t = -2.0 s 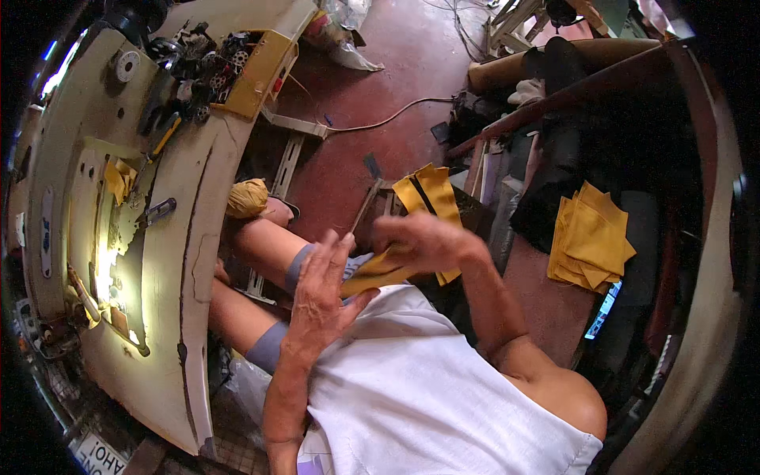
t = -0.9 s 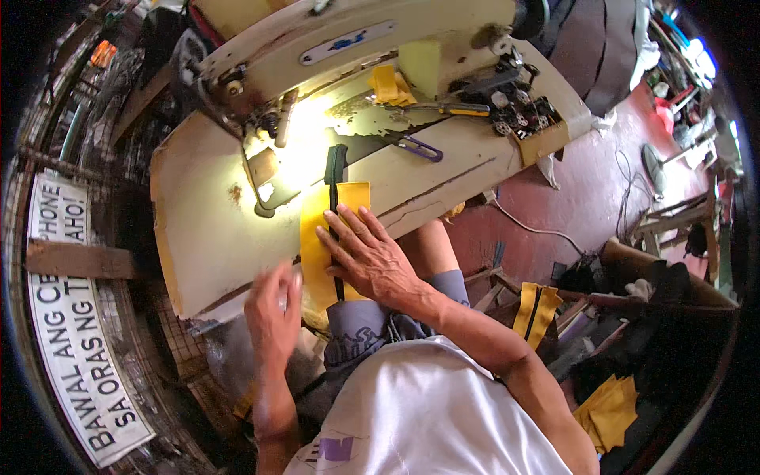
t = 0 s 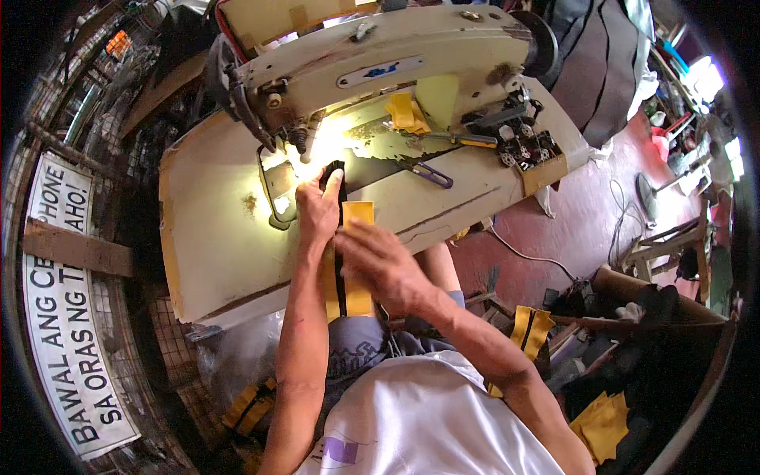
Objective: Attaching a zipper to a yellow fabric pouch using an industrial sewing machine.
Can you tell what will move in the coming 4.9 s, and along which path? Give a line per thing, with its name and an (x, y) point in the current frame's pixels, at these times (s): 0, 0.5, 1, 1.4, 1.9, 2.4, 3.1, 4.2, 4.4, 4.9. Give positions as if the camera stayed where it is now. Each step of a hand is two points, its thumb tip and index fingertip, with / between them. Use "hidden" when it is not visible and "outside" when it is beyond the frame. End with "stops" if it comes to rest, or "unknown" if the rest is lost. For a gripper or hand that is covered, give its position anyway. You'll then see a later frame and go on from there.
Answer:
yellow fabric panel with black zipper: (343, 261) (339, 254) (326, 260) (320, 258) (330, 255) (332, 255) (336, 262) stops
left hand: (344, 172)/(345, 176) (337, 173)/(327, 165) (314, 168)/(313, 165) (299, 174)/(296, 170) (313, 179)/(308, 167) (330, 179)/(329, 171) (343, 181)/(344, 173) (338, 175)/(342, 181) stops
right hand: (351, 267)/(343, 234) (341, 173)/(348, 172) (333, 170)/(342, 168) (322, 177)/(333, 174) (335, 172)/(342, 171) (426, 142)/(426, 139) (426, 141)/(423, 134) (348, 161)/(351, 155) (345, 165)/(348, 157) (342, 166)/(342, 157)

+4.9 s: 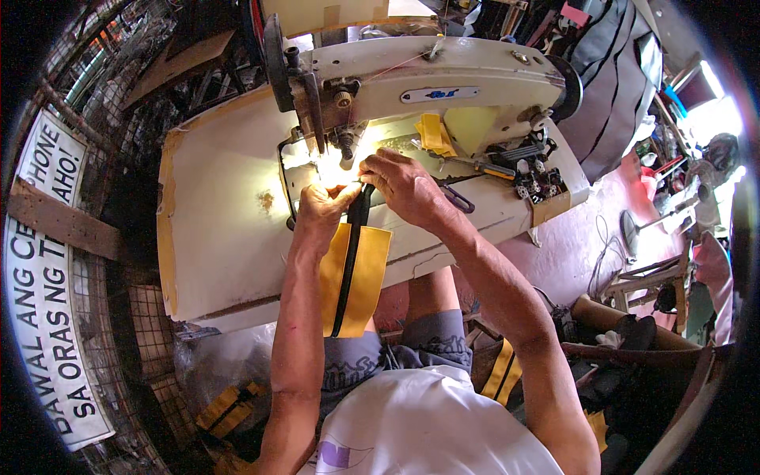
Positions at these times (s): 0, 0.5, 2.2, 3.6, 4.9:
left hand: (358, 186)/(360, 194) (356, 187)/(355, 196) (330, 184)/(330, 179) (346, 185)/(345, 176) (343, 181)/(347, 179)
right hand: (367, 178)/(368, 169) (369, 179)/(370, 173) (354, 181)/(351, 179) (358, 183)/(362, 187) (358, 184)/(358, 178)

